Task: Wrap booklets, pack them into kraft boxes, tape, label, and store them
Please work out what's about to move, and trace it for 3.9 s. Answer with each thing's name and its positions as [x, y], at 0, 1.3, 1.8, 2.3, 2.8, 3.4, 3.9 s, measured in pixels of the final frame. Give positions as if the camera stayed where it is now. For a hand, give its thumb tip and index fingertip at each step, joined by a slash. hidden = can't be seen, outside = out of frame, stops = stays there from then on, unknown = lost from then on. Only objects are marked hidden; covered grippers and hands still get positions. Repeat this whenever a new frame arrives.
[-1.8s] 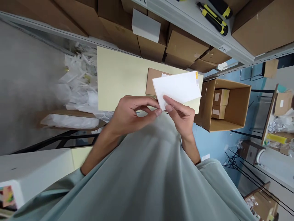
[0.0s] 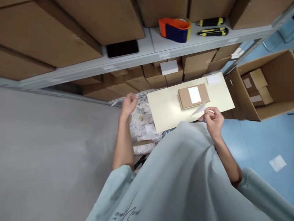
white shipping label: [199, 110] [213, 93] [217, 97] [214, 104] [196, 93] [193, 92] [193, 92]
right hand: [203, 110]/[204, 111] [217, 95]/[215, 98] [221, 97]/[220, 101] [222, 103]/[221, 106] [200, 92]/[201, 93] [196, 90]/[197, 92] [197, 90]/[197, 91]

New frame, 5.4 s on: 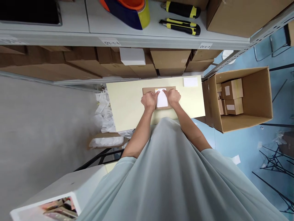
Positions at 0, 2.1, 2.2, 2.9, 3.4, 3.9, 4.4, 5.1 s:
small taped kraft box: [159, 98] [160, 102] [159, 102] [155, 105] [155, 105] [155, 105] [156, 105] [158, 112]
left hand: [159, 91]/[155, 97] [152, 114]/[149, 106] [150, 113]/[147, 106] [141, 106]/[141, 106] [140, 107]/[141, 106] [140, 108]/[141, 106] [140, 107]/[141, 106] [142, 111]/[140, 108]
right hand: [163, 89]/[167, 96] [173, 112]/[174, 107] [173, 112]/[173, 106] [170, 104]/[171, 102] [170, 104]/[173, 102] [171, 104]/[173, 102] [171, 104]/[173, 102] [171, 116]/[172, 113]

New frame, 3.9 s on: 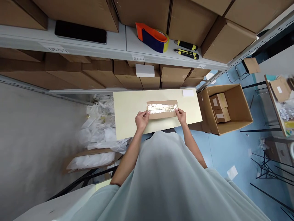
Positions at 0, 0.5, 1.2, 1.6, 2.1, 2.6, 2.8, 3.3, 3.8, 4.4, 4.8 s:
small taped kraft box: [162, 109] [163, 109] [165, 115] [196, 105] [227, 103] [210, 98] [209, 97] [212, 99] stops
left hand: [149, 112]/[148, 111] [149, 111]/[148, 111] [152, 113]/[148, 112] [188, 100]/[179, 97] [218, 104]/[216, 103] [205, 102]/[205, 101] [205, 102]/[204, 100] [216, 102]/[214, 100] [191, 140]/[184, 132] outside outside
right hand: [176, 108]/[176, 108] [176, 108]/[176, 108] [175, 119]/[176, 117] [199, 113]/[197, 111] [233, 109]/[230, 108] [212, 99]/[211, 98] [208, 100]/[207, 98] [219, 102]/[216, 102] [213, 123]/[208, 118] outside outside

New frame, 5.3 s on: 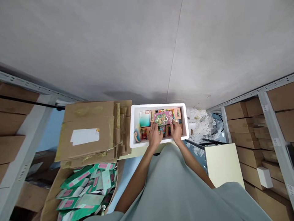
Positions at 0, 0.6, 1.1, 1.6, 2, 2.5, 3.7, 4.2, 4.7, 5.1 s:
pink illustrated booklet: [163, 118] [177, 142] [211, 190] [252, 206] [263, 208] [280, 220] outside outside outside outside
left hand: [160, 130]/[159, 123] [171, 136]/[172, 132] [212, 185]/[205, 178] [255, 206]/[243, 193] [269, 210]/[256, 200] outside/[275, 220] outside/[271, 211] outside/[278, 216] outside/[277, 217] outside/[279, 219]
right hand: [171, 123]/[171, 120] [190, 148]/[190, 144] [221, 206]/[217, 195] [260, 220]/[253, 211] [270, 219]/[264, 211] outside/[270, 214] outside outside outside outside

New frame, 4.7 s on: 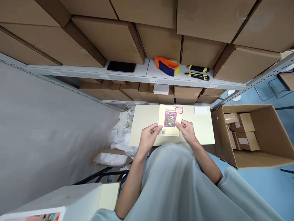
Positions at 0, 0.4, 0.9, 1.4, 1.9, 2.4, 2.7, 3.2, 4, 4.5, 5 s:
pink illustrated booklet: [170, 120] [164, 117] [169, 120] [177, 120] [149, 122] [145, 114] stops
thin white wrapping sheet: hidden hidden hidden hidden hidden hidden hidden hidden hidden [105, 141] [93, 140]
left hand: [163, 125]/[163, 122] [162, 126]/[161, 123] [160, 124]/[158, 119] [177, 132]/[179, 131] [148, 121]/[147, 118] [137, 119]/[139, 115] [130, 126]/[131, 122] [109, 147]/[110, 145] unknown
right hand: [175, 122]/[171, 123] [173, 122]/[172, 117] [175, 122]/[171, 123] [175, 114]/[171, 115] [162, 124]/[158, 123] [146, 115]/[150, 116] [143, 118]/[149, 118] [111, 133]/[113, 133] [115, 135]/[114, 135] [112, 137]/[113, 134] [90, 135]/[99, 135]

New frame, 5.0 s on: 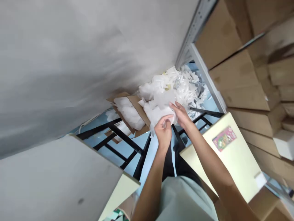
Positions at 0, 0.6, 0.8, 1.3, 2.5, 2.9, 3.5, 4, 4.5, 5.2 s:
pink illustrated booklet: [224, 139] [224, 139] [224, 139] [224, 139] [224, 139] [224, 139] [224, 139] [224, 139] [230, 144] [233, 170]
thin white wrapping sheet: [164, 108] [264, 200] [264, 199] [237, 176] [237, 165] [237, 171] [237, 168] stops
left hand: [168, 120]/[173, 116] [260, 201]/[252, 202] [263, 200]/[264, 202] [232, 173]/[232, 167] [224, 162]/[225, 162] [229, 174]/[228, 167] [231, 171]/[233, 158] [224, 143]/[224, 134] unknown
right hand: [168, 100]/[167, 100] [284, 208]/[251, 181] [268, 204]/[249, 198] [237, 187]/[238, 179] [242, 186]/[236, 185] [244, 181]/[245, 175] [231, 165]/[236, 160] [231, 158]/[235, 150] [234, 155]/[234, 147] [239, 178]/[235, 175]

